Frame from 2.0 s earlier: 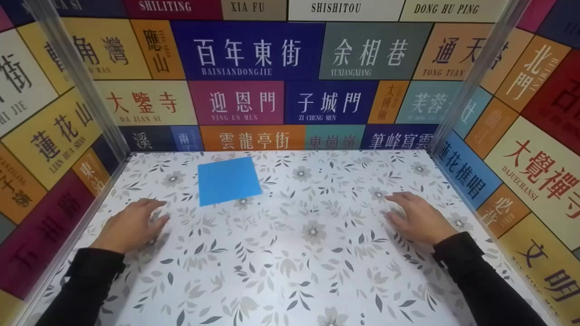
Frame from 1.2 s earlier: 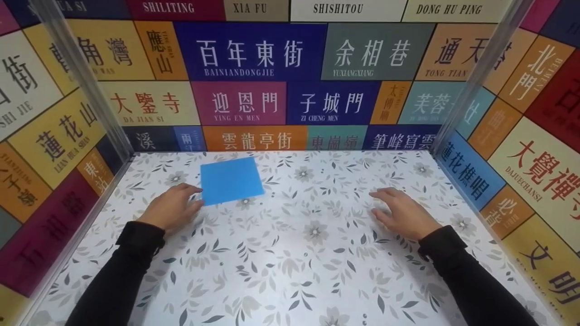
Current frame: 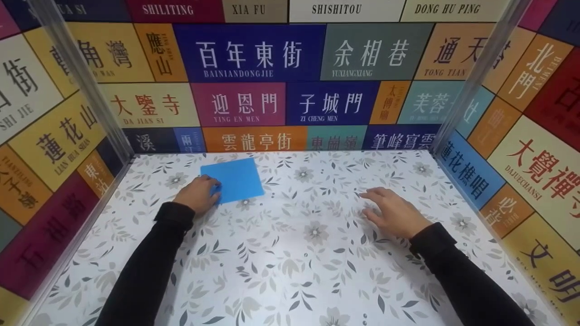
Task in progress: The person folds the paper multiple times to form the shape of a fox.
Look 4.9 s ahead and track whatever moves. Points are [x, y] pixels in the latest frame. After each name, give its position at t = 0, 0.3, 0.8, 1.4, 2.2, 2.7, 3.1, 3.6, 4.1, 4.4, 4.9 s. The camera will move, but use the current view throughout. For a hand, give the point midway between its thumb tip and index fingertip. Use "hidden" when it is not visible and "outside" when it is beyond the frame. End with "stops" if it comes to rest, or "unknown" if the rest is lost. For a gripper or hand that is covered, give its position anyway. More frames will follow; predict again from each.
blue square paper: [232, 181] [232, 181] [237, 183] [246, 187] [261, 194] [270, 200] [273, 202] [275, 204] [276, 204] [279, 207] [281, 212]
left hand: [226, 185] [227, 187] [232, 190] [239, 194] [254, 202] [262, 207] [267, 209] [269, 210] [269, 211] [270, 207] [273, 201]
right hand: [368, 199] [367, 199] [362, 197] [338, 194] [313, 197] [302, 205] [300, 213] [301, 217] [303, 217] [304, 222] [307, 229]

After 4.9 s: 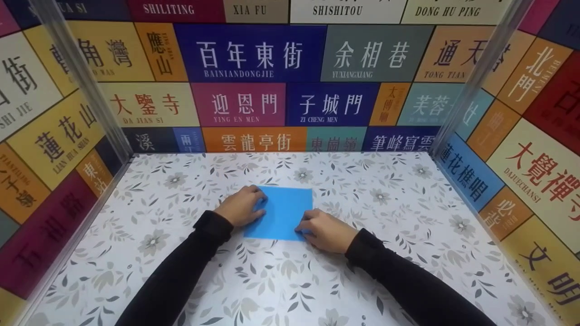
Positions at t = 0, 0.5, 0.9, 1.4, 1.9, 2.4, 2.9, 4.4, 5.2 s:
blue square paper: [280, 213] [281, 216] [283, 220] [284, 227] [284, 236] [285, 241] [285, 241] [284, 237] [283, 236]
left hand: [272, 201] [274, 204] [276, 207] [276, 212] [277, 219] [277, 224] [278, 224] [269, 202] [270, 200]
right hand: [306, 230] [306, 236] [307, 233] [312, 224] [311, 225] [310, 227] [312, 232] [311, 241] [312, 240]

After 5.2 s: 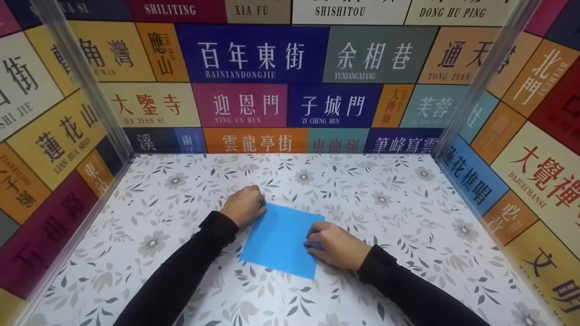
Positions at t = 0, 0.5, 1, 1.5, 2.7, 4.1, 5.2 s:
blue square paper: [283, 239] [284, 240] [284, 239] [285, 239] [287, 243] [296, 245] [298, 242]
left hand: [271, 202] [271, 204] [272, 202] [273, 199] [287, 214] [296, 235] [297, 235]

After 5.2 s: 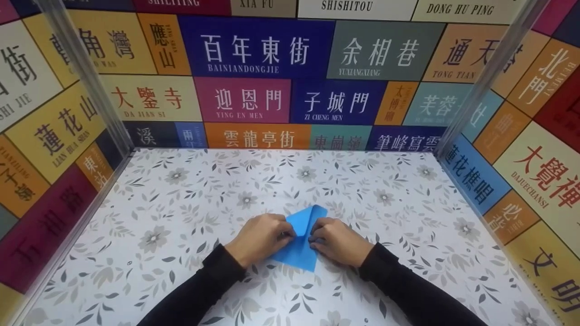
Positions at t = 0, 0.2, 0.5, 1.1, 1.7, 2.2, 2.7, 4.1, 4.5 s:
left hand: [299, 232] [302, 238] [303, 242] [304, 247] [306, 248] [307, 247] [311, 255] [313, 262] [312, 263]
right hand: [316, 240] [316, 240] [318, 241] [319, 243] [324, 241] [325, 244] [325, 244] [332, 229] [316, 217]

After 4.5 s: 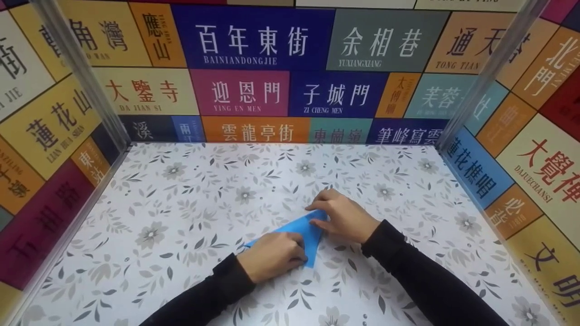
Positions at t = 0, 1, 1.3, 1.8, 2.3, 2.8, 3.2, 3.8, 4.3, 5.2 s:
left hand: [311, 259] [311, 259] [310, 259] [310, 259] [309, 259] [310, 259] [309, 259] [304, 254] [300, 248] [299, 249]
right hand: [315, 213] [310, 221] [309, 222] [311, 222] [314, 233] stops

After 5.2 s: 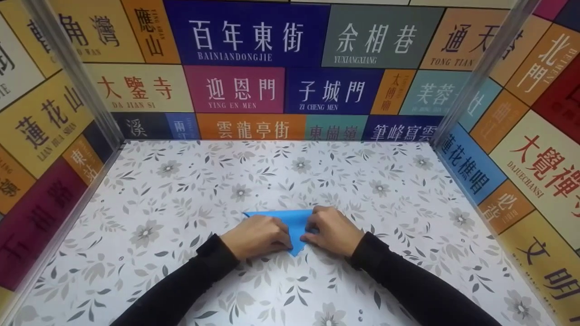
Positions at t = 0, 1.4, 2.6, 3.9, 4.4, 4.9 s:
right hand: [311, 231] [310, 222] [293, 207] [299, 203] [303, 202] [306, 202]

